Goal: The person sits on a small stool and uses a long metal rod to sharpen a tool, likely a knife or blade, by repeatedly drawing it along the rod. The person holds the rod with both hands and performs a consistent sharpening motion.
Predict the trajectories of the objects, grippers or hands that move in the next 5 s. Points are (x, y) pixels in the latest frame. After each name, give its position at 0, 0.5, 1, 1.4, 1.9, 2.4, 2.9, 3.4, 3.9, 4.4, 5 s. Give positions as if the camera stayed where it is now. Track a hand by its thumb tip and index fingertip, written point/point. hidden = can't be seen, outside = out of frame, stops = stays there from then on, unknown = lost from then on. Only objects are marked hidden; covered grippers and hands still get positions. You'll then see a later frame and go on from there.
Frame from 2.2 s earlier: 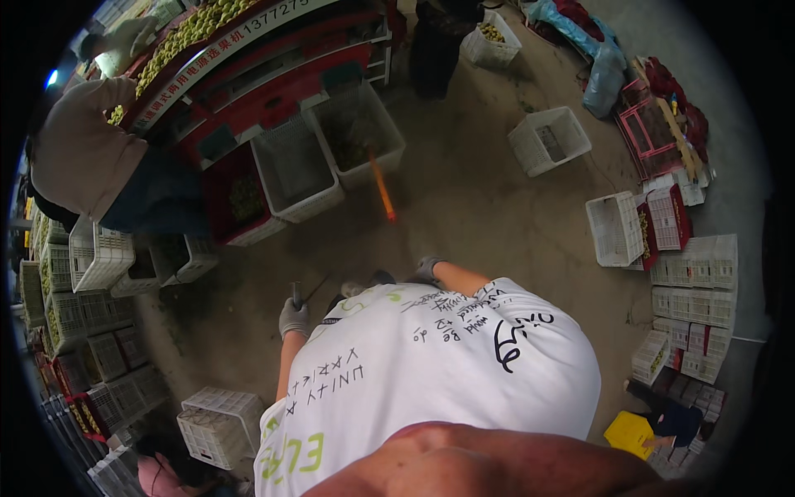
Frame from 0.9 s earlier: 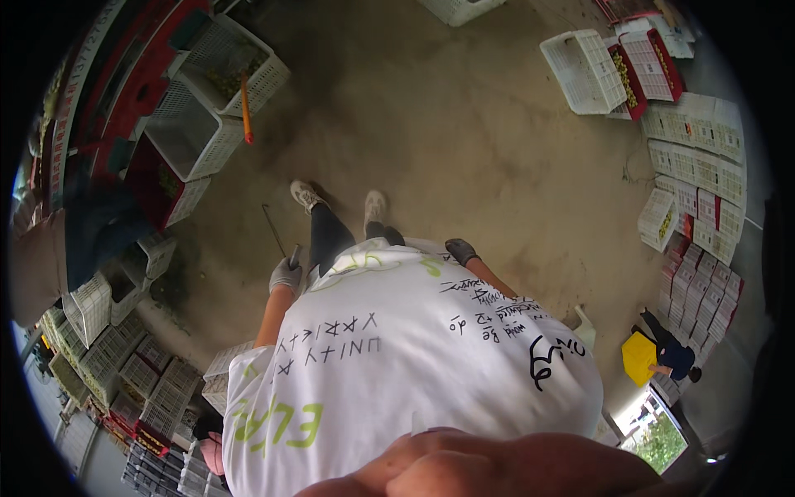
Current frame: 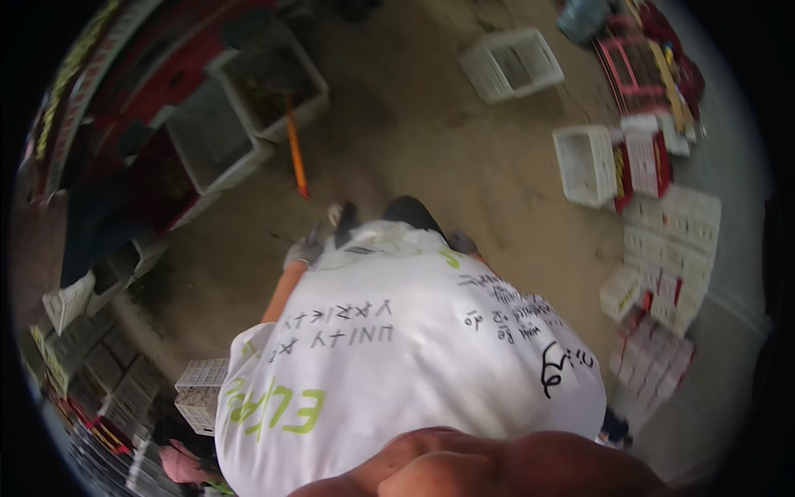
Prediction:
long metal hook rod with T-handle: hidden hidden (359, 265) (373, 270) (411, 261) (377, 353) (262, 403) (238, 443) (245, 429) (243, 431) (236, 415)
left hand: (321, 243)/(313, 239) (321, 243)/(319, 245) (392, 250)/(396, 251) (375, 256)/(381, 250) (423, 252)/(424, 249) (396, 343)/(386, 342) (434, 342)/(434, 337) (413, 340)/(415, 333) (414, 335)/(417, 328) (410, 338)/(414, 331) (417, 334)/(421, 328)
right hand: (445, 238)/(447, 238) (459, 133)/(461, 131) (391, 24)/(392, 20) (345, 13)/(342, 8) (366, 186)/(362, 184) (384, 355)/(391, 351) (276, 399)/(271, 394) (233, 436)/(232, 433) (235, 420)/(236, 415) (238, 417)/(236, 413) (231, 399)/(229, 398)

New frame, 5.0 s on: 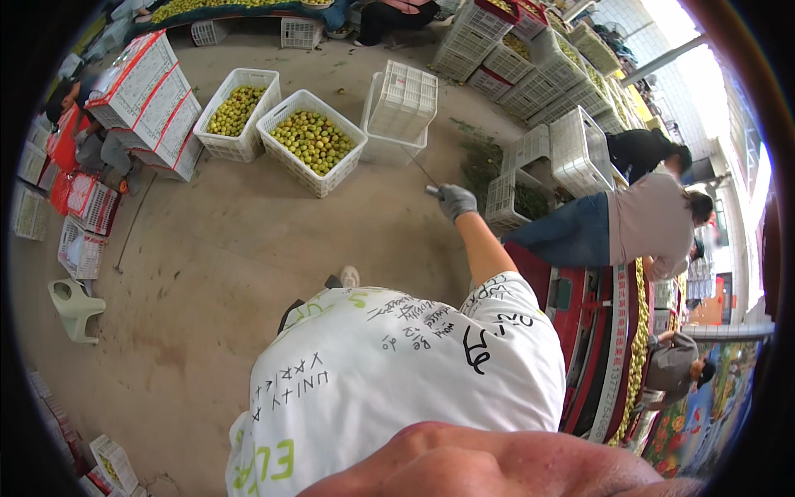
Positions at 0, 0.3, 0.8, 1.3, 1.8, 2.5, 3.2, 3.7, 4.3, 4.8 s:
long metal hook rod with T-handle: (421, 170) (369, 254) (310, 361) (292, 443) (209, 482) outside (165, 483) (104, 401) (76, 335) (84, 342)
nested pair of empty white plastic crates: (400, 112) (401, 146) (372, 219) (350, 272) (295, 339) (275, 327) stops
left hand: (271, 353)/(272, 360) (265, 347)/(263, 354) (318, 390)/(325, 380) (288, 462)/(286, 456) (207, 489)/(209, 485) outside (170, 478)/(167, 471) (113, 424)/(115, 420) (64, 344)/(66, 342) (74, 298)/(75, 303)
right hand: (439, 197)/(439, 195) (378, 271)/(377, 267) (319, 404)/(322, 397) (293, 470)/(294, 463) outside/(216, 493) outside (173, 481)/(172, 474) (106, 405)/(108, 396) (78, 351)/(83, 346) (82, 371)/(86, 373)

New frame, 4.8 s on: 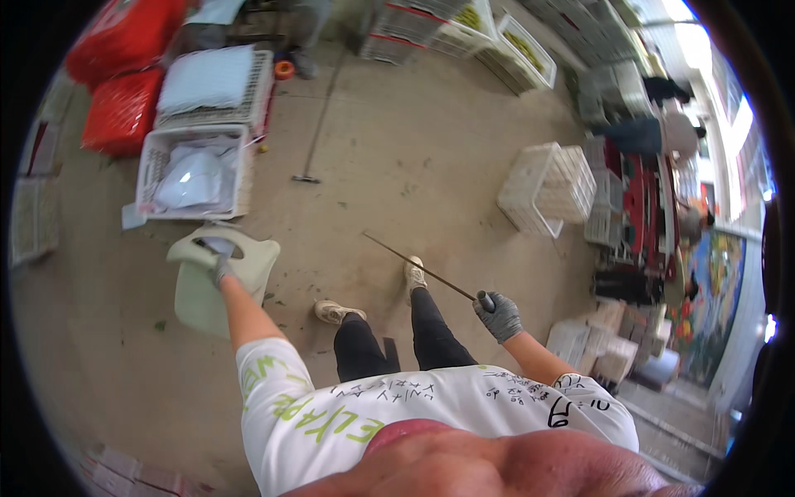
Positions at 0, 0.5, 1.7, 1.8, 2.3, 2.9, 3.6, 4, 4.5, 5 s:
long metal hook rod with T-handle: (422, 270) (458, 281) (507, 303) (533, 322) (571, 328) (576, 320) (589, 264) (606, 268) (609, 253) (595, 232)
small pale green plastic stool with backrest: (221, 278) (227, 267) (404, 255) (447, 245) (524, 248) (535, 271) (545, 255) (547, 257) (545, 253) (525, 258)
left hand: (223, 251)/(214, 266) (199, 246)/(204, 242) (408, 331)/(405, 299) (443, 318)/(440, 292) (515, 284)/(505, 269) (534, 307)/(531, 301) (558, 291)/(549, 286) (562, 280)/(549, 278) (560, 276)/(554, 263) (537, 275)/(533, 262)
right hand: (478, 305)/(485, 301) (507, 313)/(513, 315) (518, 337)/(516, 342) (538, 345)/(535, 351) (565, 344)/(560, 350) (581, 339)/(579, 342) (596, 281)/(594, 283) (617, 282)/(616, 281) (625, 259)/(624, 253) (614, 239)/(614, 234)

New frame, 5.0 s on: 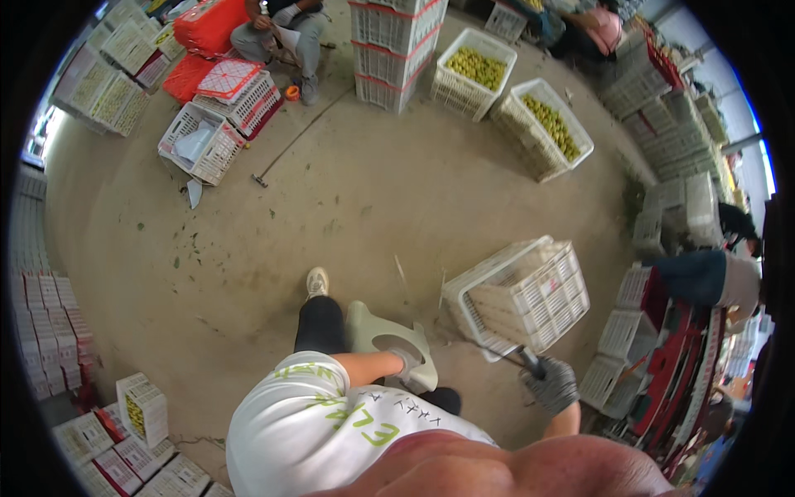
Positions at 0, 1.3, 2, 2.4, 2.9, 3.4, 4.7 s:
long metal hook rod with T-handle: (484, 347) (342, 214) (358, 227) (380, 301) (408, 309) (429, 324) (411, 318)
small pale green plastic stool with backrest: (391, 348) (404, 336) stops
left hand: (403, 381)/(415, 366) (350, 209)/(357, 217) (387, 332)/(395, 324) (397, 346)/(398, 337) (393, 345)/(393, 332) (394, 344)/(398, 328) (395, 338)/(400, 331)
right hand: (523, 377)/(532, 369) (389, 317)/(397, 304) (406, 301)/(409, 298) (399, 355)/(403, 347) (383, 359)/(389, 347) (380, 343)/(388, 330) (375, 364)/(388, 332)

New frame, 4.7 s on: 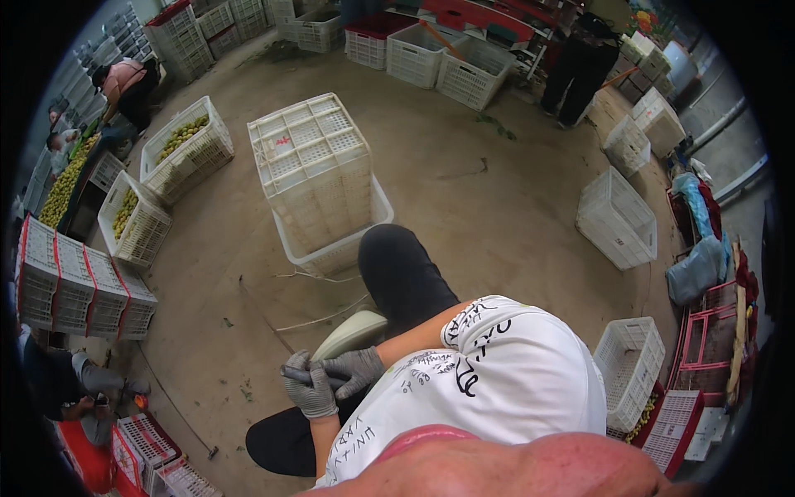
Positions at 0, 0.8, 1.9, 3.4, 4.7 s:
long metal hook rod with T-handle: (284, 343) (271, 331) (273, 315) (241, 336) (263, 319)
left hand: (314, 366)/(306, 358) (263, 386)/(267, 378) (374, 396)/(370, 396) (354, 403)/(347, 408) (367, 362)/(359, 369)
right hand: (342, 401)/(306, 373) (350, 394)/(356, 388) (346, 381)/(328, 391) (326, 398)/(326, 415) (335, 354)/(336, 367)

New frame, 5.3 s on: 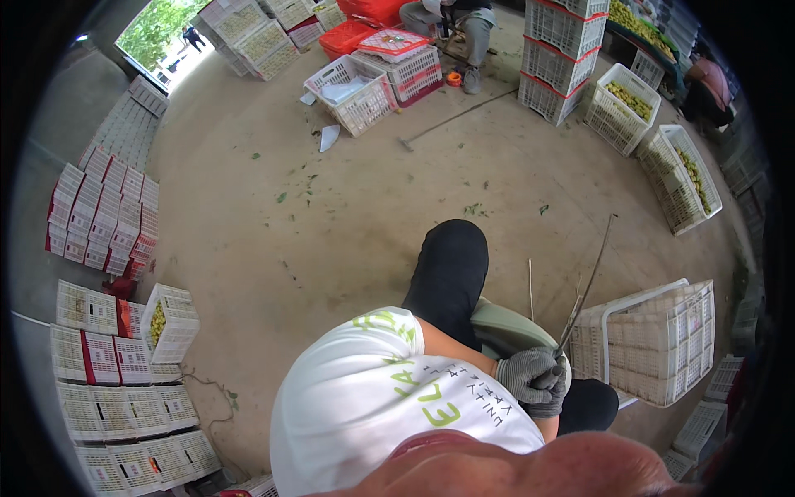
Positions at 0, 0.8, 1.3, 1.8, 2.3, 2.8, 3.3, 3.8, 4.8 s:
long metal hook rod with T-handle: (588, 286) (576, 297) (567, 326) (598, 322) (599, 318) (580, 302) (571, 298) stops
left hand: (547, 396)/(548, 379) (542, 397)/(561, 363) (537, 390)/(555, 370) (541, 381)/(555, 356) (540, 385)/(557, 356) (536, 389)/(560, 355) (535, 384)/(552, 357) (539, 386)/(560, 357) (554, 374)/(563, 360)
right hand: (566, 355)/(543, 343) (571, 363)/(551, 353) (541, 356)/(533, 341) (553, 358)/(538, 349) (558, 356)/(536, 348) (496, 339)/(498, 326) stops

